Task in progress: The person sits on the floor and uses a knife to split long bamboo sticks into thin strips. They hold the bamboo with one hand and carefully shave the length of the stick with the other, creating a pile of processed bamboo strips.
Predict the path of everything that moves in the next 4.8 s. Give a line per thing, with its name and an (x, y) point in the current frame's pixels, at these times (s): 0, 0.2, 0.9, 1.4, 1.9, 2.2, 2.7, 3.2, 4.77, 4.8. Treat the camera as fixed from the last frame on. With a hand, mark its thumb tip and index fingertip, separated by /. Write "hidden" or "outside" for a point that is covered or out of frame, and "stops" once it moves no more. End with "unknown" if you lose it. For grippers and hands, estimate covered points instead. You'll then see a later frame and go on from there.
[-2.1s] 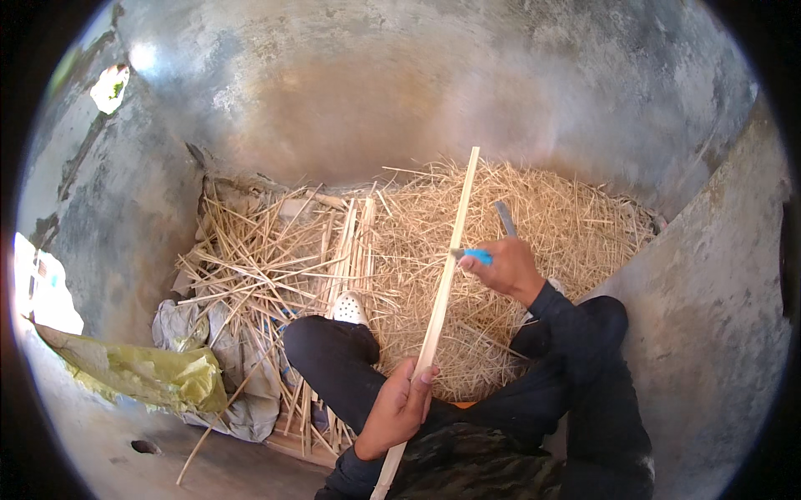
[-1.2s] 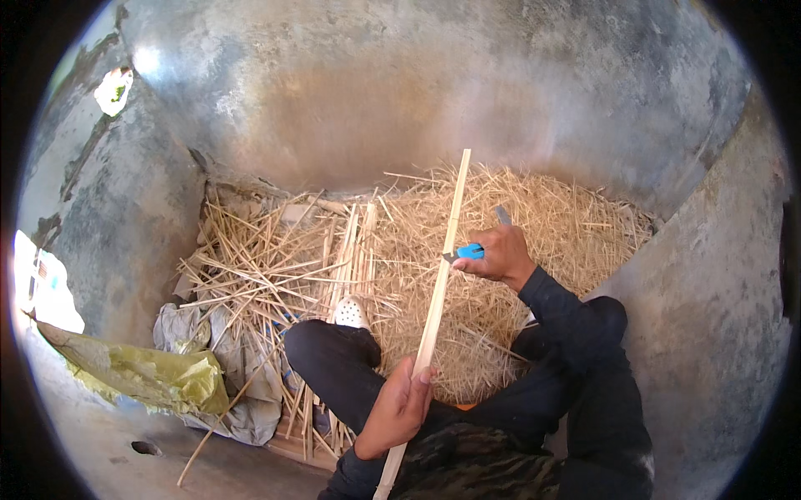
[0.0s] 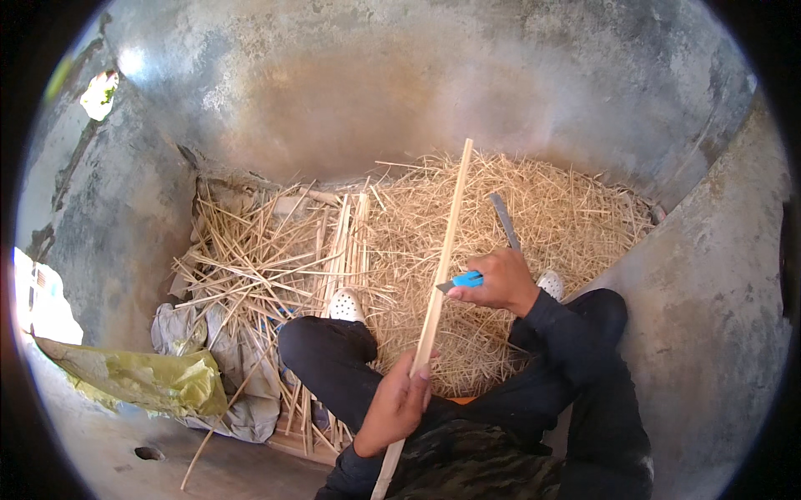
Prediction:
long bamboo strip: (432, 319) (423, 324) (465, 328) (441, 324) (441, 326) (443, 324) (438, 343) (435, 365) (497, 314) (485, 313)
blue utility knife: (466, 280) (455, 286) (532, 173) (478, 260) (477, 255) (472, 260) (471, 284) (469, 311) hidden hidden
left hand: (429, 371)/(435, 356) (420, 376)/(426, 362) (448, 396)/(457, 382) (435, 382)/(428, 346) (437, 393)/(428, 351) (434, 398)/(425, 359) (427, 401)/(430, 363) (425, 411)/(426, 373) (455, 384)/(457, 353) (453, 382)/(456, 352)
right hand: (447, 300)/(478, 289) (438, 301)/(476, 288) (514, 169)/(535, 194) (457, 281)/(486, 276) (461, 260)/(492, 261) (455, 262)/(484, 255) (526, 187)/(536, 214) (450, 328)/(490, 310) (533, 154)/(547, 188) (544, 152)/(555, 187)

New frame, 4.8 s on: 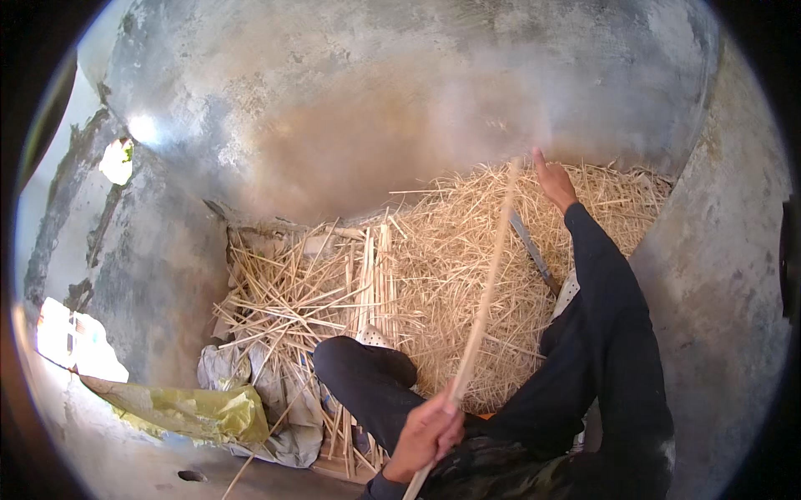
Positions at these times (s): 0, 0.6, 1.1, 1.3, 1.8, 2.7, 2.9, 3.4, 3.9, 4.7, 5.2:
long bamboo strip: (477, 334) (431, 340) (421, 355) (418, 355) (419, 350) (433, 351) (436, 353) (459, 342) (428, 346) (427, 349) (426, 361)
blue utility knife: hidden (455, 325) (449, 267) (448, 282) (444, 296) (464, 301) (473, 234) (435, 304) (461, 269) (503, 179) (449, 328)
left hand: (448, 403)/(455, 374) (423, 398)/(425, 365) (419, 410)/(415, 376) (419, 408)/(411, 374) (420, 410)/(409, 374) (429, 410)/(426, 376) (432, 418)/(426, 382) (439, 434)/(432, 391) (426, 424)/(418, 385) (418, 414)/(424, 378) (424, 412)/(423, 377)
right hand: (524, 158)/(545, 190) (440, 328)/(475, 307) (428, 292)/(468, 281) (430, 299)/(465, 288) (430, 311)/(469, 292) (449, 308)/(479, 293) (448, 283)/(486, 278) (421, 315)/(463, 303) (440, 292)/(482, 281) (483, 176)/(516, 201) (436, 349)/(474, 321)

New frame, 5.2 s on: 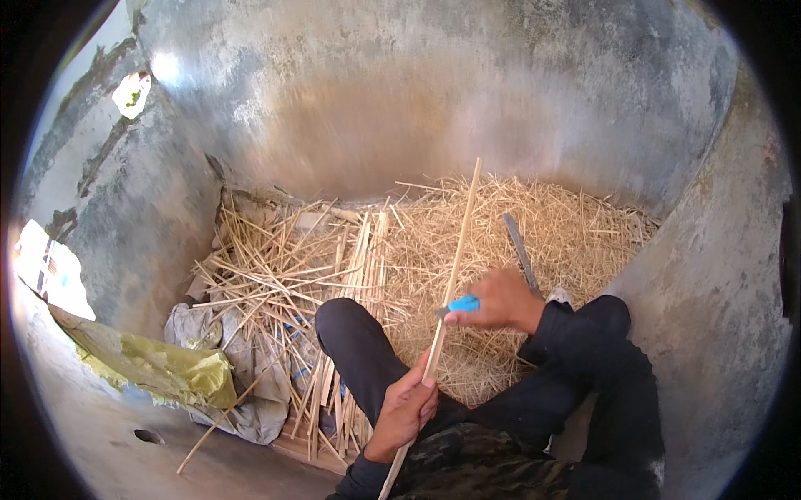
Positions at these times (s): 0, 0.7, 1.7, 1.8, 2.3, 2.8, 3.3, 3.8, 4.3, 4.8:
blue utility knife: (462, 305) (456, 276) (462, 303) (488, 244) (549, 195) (457, 308) (466, 275) (508, 230) (479, 267) (480, 276)
left hand: (433, 380)/(433, 347) (429, 393)/(424, 360) (431, 391)/(427, 361) (433, 389)/(429, 360) (436, 390)/(439, 359) (428, 391)/(422, 357) (426, 396)/(421, 362) (417, 385)/(425, 352) (435, 391)/(434, 355) (435, 392)/(437, 358)
right hand: (449, 322)/(483, 304) (446, 280)/(474, 276) (446, 323)/(478, 309) (453, 321)/(482, 307) (534, 188)/(555, 214) (446, 309)/(478, 295) (452, 288)/(483, 280) (487, 225)/(513, 245) (461, 294)/(492, 283) (468, 285)/(490, 277)

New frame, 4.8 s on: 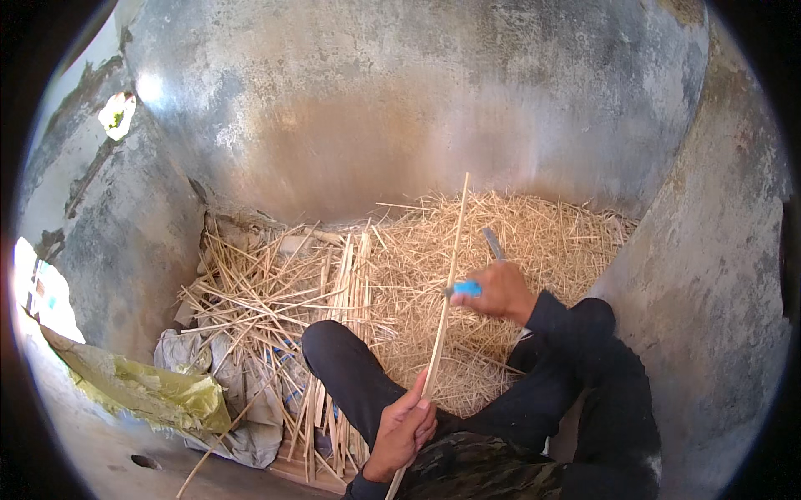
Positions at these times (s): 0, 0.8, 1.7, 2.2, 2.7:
blue utility knife: (464, 289) (469, 276) (479, 257) (503, 252) (479, 268)
left hand: (429, 401)/(428, 369) (417, 401)/(425, 368) (440, 416)/(437, 382) (421, 390)/(425, 362) (435, 353)/(447, 353)
right hand: (453, 298)/(474, 288) (455, 294)/(488, 289) (462, 263)/(488, 265) (501, 229)/(497, 258) (460, 268)/(467, 283)

